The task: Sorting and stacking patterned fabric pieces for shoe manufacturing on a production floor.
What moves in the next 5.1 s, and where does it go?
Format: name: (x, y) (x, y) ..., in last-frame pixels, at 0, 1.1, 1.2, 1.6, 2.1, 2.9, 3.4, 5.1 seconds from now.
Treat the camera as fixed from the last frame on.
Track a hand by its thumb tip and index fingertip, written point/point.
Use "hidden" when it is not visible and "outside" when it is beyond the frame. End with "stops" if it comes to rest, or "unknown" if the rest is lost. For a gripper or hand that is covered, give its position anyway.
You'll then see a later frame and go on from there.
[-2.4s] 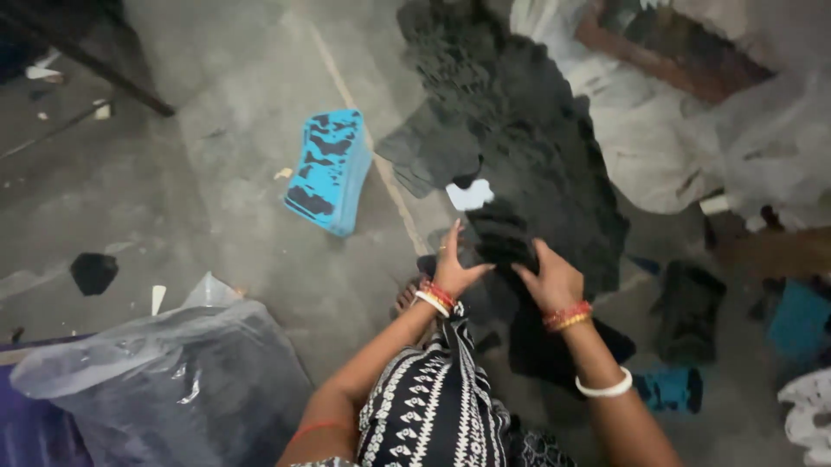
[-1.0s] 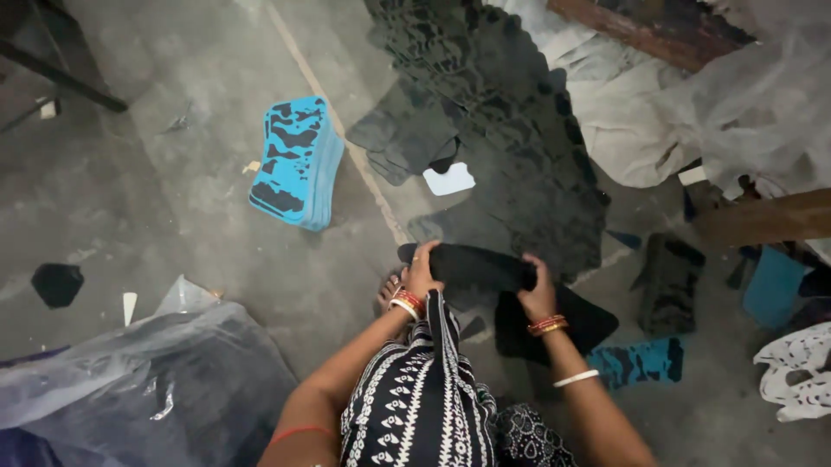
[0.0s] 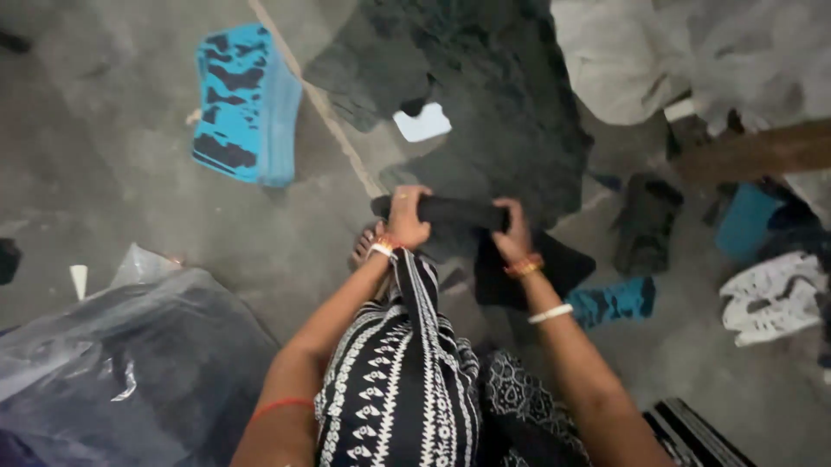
stack of dark camouflage fabric pieces: (457, 213) (490, 202) (493, 185) (503, 186) (499, 222) (649, 237) (653, 229) (641, 220)
bunch of blue and black patterned pieces: (231, 101) (231, 101) (231, 101) (231, 101) (231, 101) (231, 101) (231, 101) (232, 135)
left hand: (423, 218)/(427, 198) (459, 207)/(473, 184) (458, 204)/(458, 173) (467, 206)/(466, 168) (461, 222)/(470, 200) (451, 255)/(460, 234) (423, 259)/(428, 245) (185, 106)/(162, 104)
right hand: (499, 233)/(499, 205) (505, 214)/(515, 189) (521, 206)/(540, 184) (531, 216)/(557, 193) (512, 240)/(521, 219) (654, 276)/(648, 271) (661, 257)/(660, 264) (482, 273)/(474, 263)

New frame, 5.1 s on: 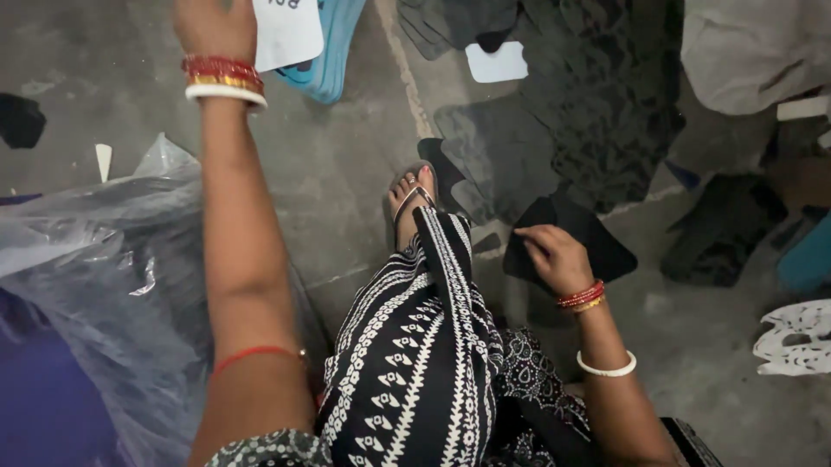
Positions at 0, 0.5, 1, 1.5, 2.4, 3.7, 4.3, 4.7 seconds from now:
bunch of blue and black patterned pieces: (286, 36) (291, 32) outside (282, 23) stops
bunch of dark camouflage fabric pieces: (491, 156) (491, 156) (491, 156) (491, 156) (507, 164) (494, 164) (512, 165) (516, 164)
left hand: outside outside (302, 1)/outside (447, 222)/(441, 219) (477, 148)/(474, 118) (462, 135)/(467, 132) (516, 177)/(506, 160) (511, 179)/(507, 161)
right hand: (526, 244)/(520, 232) (528, 243)/(522, 231) (529, 243)/(525, 231) (538, 231)/(532, 218) (527, 201)/(517, 184) (608, 129)/(617, 111) (518, 150)/(520, 149) (521, 152)/(523, 168)

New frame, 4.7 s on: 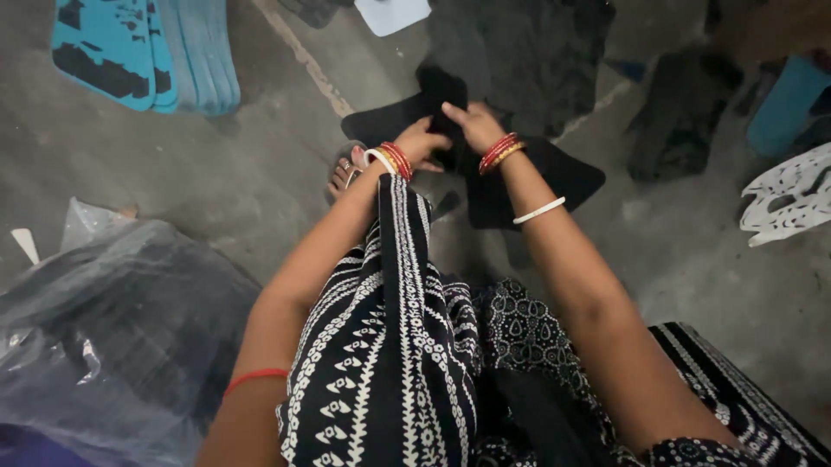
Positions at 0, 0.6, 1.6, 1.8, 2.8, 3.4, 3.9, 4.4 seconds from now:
bunch of dark camouflage fabric pieces: (445, 117) (447, 142) (455, 131) (466, 134) (385, 72) (454, 100) (431, 104) (459, 131)
black fabric piece: (384, 121) (384, 121) (384, 121) (384, 121) (619, 97) hidden hidden hidden
left hand: (445, 134)/(438, 116) (428, 151)/(434, 112) (430, 150)/(438, 133) (437, 158)/(446, 143) (385, 97)/(379, 79) (431, 103)/(424, 111) (416, 112)/(425, 107) (439, 141)/(450, 123)
right hand: (446, 103)/(456, 119) (562, 70)/(564, 44) (580, 95)/(593, 74) (462, 193)/(461, 158) (623, 121)/(658, 107) (495, 108)/(501, 96) (554, 111)/(559, 114) (463, 167)/(483, 122)

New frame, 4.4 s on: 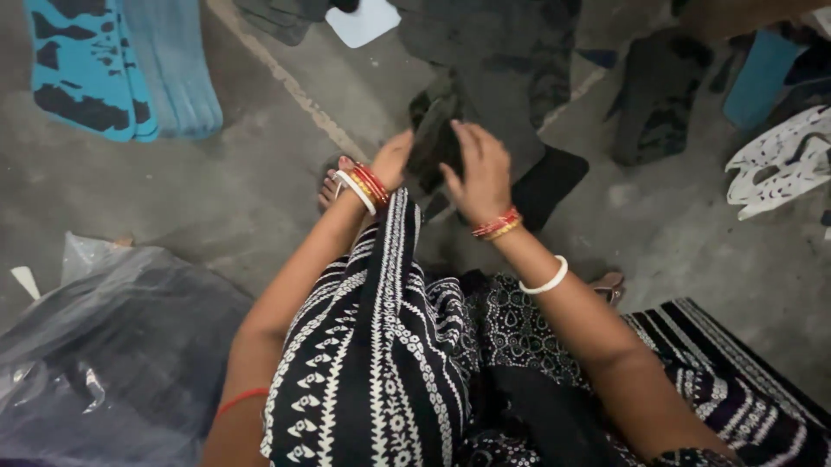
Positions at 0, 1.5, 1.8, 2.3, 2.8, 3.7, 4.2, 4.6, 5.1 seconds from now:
bunch of dark camouflage fabric pieces: (432, 132) (452, 132) (399, 157) (399, 149) stops
wide black fabric piece: (545, 184) (545, 184) (545, 184) (545, 184) (530, 176) (582, 146) (519, 138) stops
small dark fabric piece: hidden hidden hidden hidden hidden (519, 144) (528, 136) (523, 125) (516, 107)
left hand: (422, 143)/(432, 125) (454, 142)/(429, 142) (401, 166)/(375, 154) (391, 158)/(387, 143) (395, 158)/(390, 145) (389, 156)/(387, 140) (384, 158)/(378, 143) (387, 157)/(383, 148) (389, 160)/(384, 149)
right hand: (444, 167)/(457, 121) (459, 143)/(468, 129) (520, 163)/(542, 136) (527, 166)/(542, 150) (553, 173)/(570, 154) (553, 157)/(555, 148) (485, 208)/(482, 196) (510, 157)/(504, 133) (533, 118)/(541, 104)

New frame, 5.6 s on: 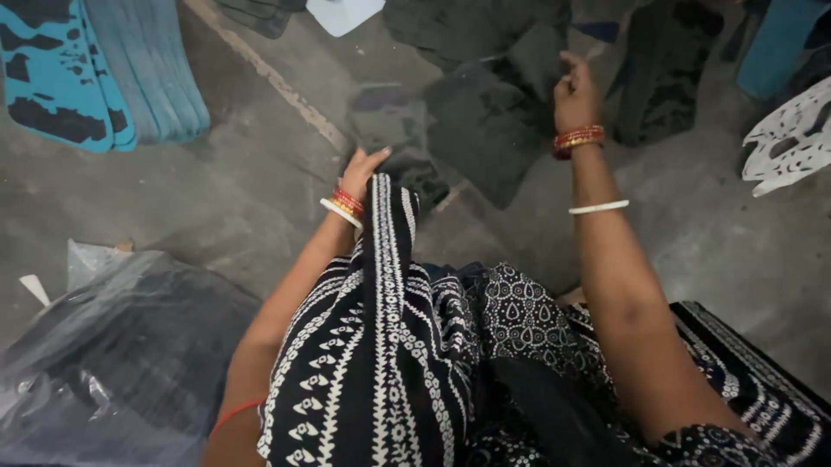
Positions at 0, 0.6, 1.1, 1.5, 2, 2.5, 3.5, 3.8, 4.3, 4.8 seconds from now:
bunch of dark camouflage fabric pieces: (393, 143) (441, 136) (429, 132) (415, 126) (364, 100) (363, 91) stops
wide black fabric piece: (491, 132) (491, 132) (491, 132) (491, 132) (472, 119) (477, 128) (449, 131) (441, 146) (440, 136) (443, 142)
small dark fabric piece: (535, 71) (570, 75) hidden hidden hidden hidden hidden hidden hidden hidden
left hand: (382, 154)/(377, 155) (430, 127)/(434, 129) (403, 126)/(397, 134) (411, 139)/(407, 123) (398, 144)/(406, 137) (481, 146)/(474, 134) (431, 148)/(442, 141) (428, 146)/(432, 143) (439, 129)/(437, 135) (461, 140)/(453, 140)
right hand: (561, 82)/(563, 56) (605, 59)/(586, 51) (477, 138)/(465, 127) (516, 139)/(510, 132) (475, 149)/(486, 126) (494, 146)/(493, 141) (472, 162)/(483, 126) (544, 140)/(548, 102) (531, 132)/(533, 111) (482, 149)/(488, 140)

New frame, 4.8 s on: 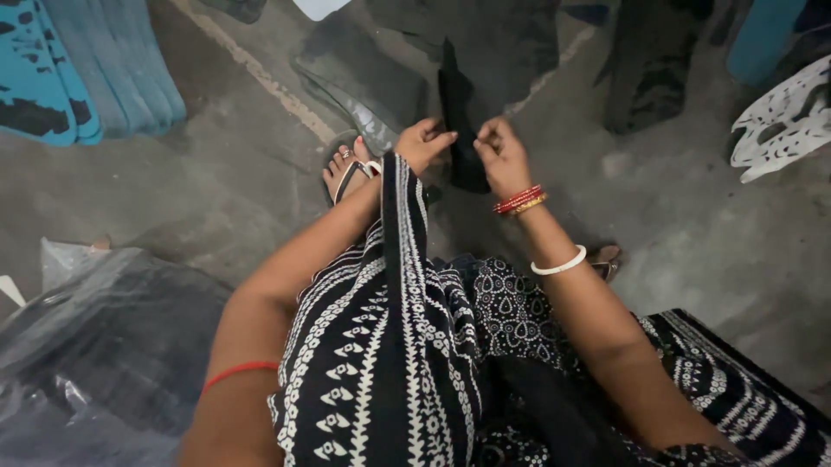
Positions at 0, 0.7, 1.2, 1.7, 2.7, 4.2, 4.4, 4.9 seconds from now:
bunch of dark camouflage fabric pieces: (357, 84) (357, 84) (357, 84) (357, 84) (353, 100) (379, 101) (384, 93) (384, 118)
wide black fabric piece: (448, 136) (447, 133) (446, 140) (422, 123) hidden hidden hidden hidden
left hand: (454, 136)/(447, 136) (447, 158)/(445, 132) (436, 161)/(434, 130) (407, 133)/(393, 129) (338, 108)/(339, 112) (351, 121)/(354, 92) (354, 116)/(354, 90) (348, 135)/(350, 101)
right hand: (476, 145)/(482, 137) (469, 165)/(470, 164) (591, 114)/(597, 114) (474, 137)/(493, 135) (380, 106)/(412, 83) (449, 117)/(443, 81) (446, 116)/(438, 84) (444, 130)/(435, 101)

